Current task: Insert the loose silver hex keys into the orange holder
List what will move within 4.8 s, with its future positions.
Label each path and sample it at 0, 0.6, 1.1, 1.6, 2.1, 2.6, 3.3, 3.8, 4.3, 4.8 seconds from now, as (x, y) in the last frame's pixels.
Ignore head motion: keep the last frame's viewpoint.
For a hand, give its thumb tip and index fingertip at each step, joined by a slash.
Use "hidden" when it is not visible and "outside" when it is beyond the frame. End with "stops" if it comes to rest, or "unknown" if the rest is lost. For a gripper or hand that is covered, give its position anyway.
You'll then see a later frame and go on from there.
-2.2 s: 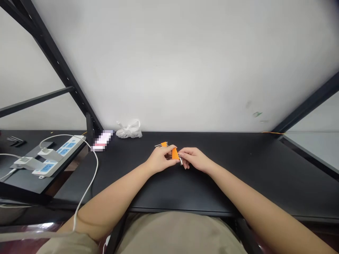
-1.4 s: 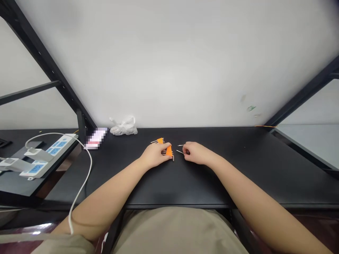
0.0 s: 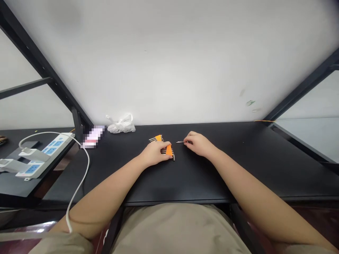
small silver hex key: (181, 143) (181, 148) (175, 149) (173, 150) (173, 148) hidden hidden hidden hidden hidden
thin silver hex key: hidden hidden hidden hidden hidden (179, 142) (179, 142) (179, 144) (175, 143) (171, 145)
right hand: (187, 143)/(185, 144) (188, 150)/(188, 151) (183, 151)/(181, 153) (178, 152)/(172, 154) (176, 148)/(171, 149) (186, 141)/(184, 143) (187, 142)/(185, 144) (186, 143)/(182, 145) (180, 144)/(176, 145) (176, 147)/(169, 147)

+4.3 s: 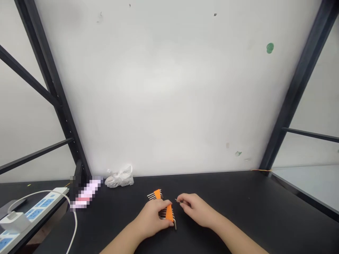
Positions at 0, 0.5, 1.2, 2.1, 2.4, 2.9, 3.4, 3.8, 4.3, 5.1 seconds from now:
orange hex key holder: (169, 213) (169, 212) (172, 215) (175, 217) (174, 215) (174, 217) (174, 216) (173, 210) (176, 218) (173, 215)
thin silver hex key: (178, 202) (173, 206) (176, 208) (178, 209) (178, 208) (178, 210) (178, 210) (180, 203) (179, 211) hidden
left hand: (174, 228)/(172, 214) (174, 224)/(174, 211) (177, 227)/(177, 215) (178, 228)/(180, 208) (178, 228)/(180, 210) (178, 230)/(180, 210) (178, 227)/(180, 212) (177, 222)/(177, 205) (180, 231)/(181, 213) (177, 228)/(178, 208)
right hand: (183, 205)/(179, 206) (178, 209)/(171, 208) (181, 210)/(175, 210) (184, 211)/(177, 209) (185, 211)/(177, 209) (185, 213)/(177, 214) (184, 213)/(178, 215) (183, 207)/(187, 209) (182, 215)/(180, 219) (186, 214)/(185, 216)

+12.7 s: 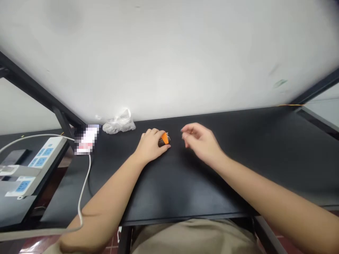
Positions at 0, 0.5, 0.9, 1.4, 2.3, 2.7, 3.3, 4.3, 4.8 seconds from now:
bunch of silver hex keys: (161, 141) (164, 148) (167, 148) (168, 146) (169, 142) (175, 137) (181, 135) (183, 137) (176, 137)
left hand: (169, 147)/(167, 135) (169, 147)/(170, 136) (171, 143)/(172, 135) (174, 147)/(173, 137) (171, 147)/(168, 139) (170, 147)/(167, 142) (168, 143)/(165, 137) (170, 140)/(166, 134) (167, 140)/(165, 133)
right hand: (180, 137)/(178, 135) (173, 145)/(167, 132) (176, 141)/(170, 134) (174, 140)/(170, 132) (173, 129)/(173, 132) (176, 127)/(175, 131) (183, 125)/(183, 128) (189, 141)/(180, 134) (180, 141)/(173, 137)

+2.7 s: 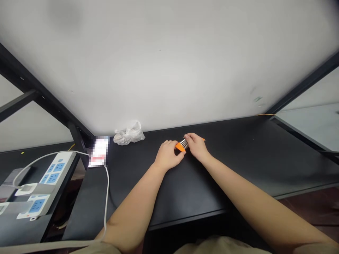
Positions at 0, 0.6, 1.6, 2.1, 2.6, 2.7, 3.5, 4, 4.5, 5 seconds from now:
orange hex key holder: (180, 147) (177, 146) (178, 143) (177, 142) (178, 141) (181, 139) (176, 133) (178, 136) (181, 137) (176, 134)
large silver hex key: hidden hidden hidden hidden (186, 142) (188, 140) (182, 130) (183, 132) (182, 132) (177, 130)
left hand: (184, 153)/(181, 148) (181, 150)/(177, 144) (182, 147)/(178, 142) (180, 147)/(177, 141) (182, 146)/(180, 137) (184, 144)/(182, 135) (178, 139)/(177, 131) (180, 141)/(180, 130) (183, 142)/(182, 129) (178, 140)/(178, 129)
right hand: (186, 135)/(184, 138) (190, 133)/(189, 136) (197, 147)/(188, 141) (190, 147)/(183, 144) (195, 142)/(193, 143) (195, 142)/(195, 142) (189, 132)/(185, 131) (191, 131)/(185, 131) (190, 135)/(184, 132) (190, 140)/(189, 139)

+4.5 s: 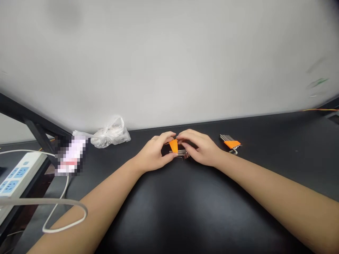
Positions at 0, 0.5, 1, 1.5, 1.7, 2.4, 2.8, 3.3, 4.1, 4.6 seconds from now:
orange hex key holder: (173, 145) (166, 140) (167, 142) (168, 143) (170, 145) (173, 146) (170, 143) stops
large silver hex key: (175, 138) (169, 133) (170, 135) hidden hidden hidden hidden hidden hidden hidden
long silver hex key: hidden (178, 151) (181, 142) (178, 138) (177, 141) (176, 140) (173, 137) (173, 136) (172, 136) (170, 135)
medium silver hex key: hidden hidden hidden hidden hidden hidden (179, 152) (180, 151) (177, 142) (177, 139)
left hand: (175, 154)/(175, 134) (170, 149)/(170, 133) (170, 150)/(170, 133) (171, 151)/(173, 134) (172, 153)/(177, 136) (173, 154)/(179, 138) (172, 151)/(176, 135) stops
right hand: (187, 143)/(178, 139) (188, 149)/(187, 148) (191, 143)/(190, 142) (188, 138)/(184, 141) (186, 142)/(180, 144) (188, 145)/(184, 146) (188, 148)/(185, 148) (191, 147)/(190, 148) (187, 144)/(185, 145) (188, 142)/(184, 144)

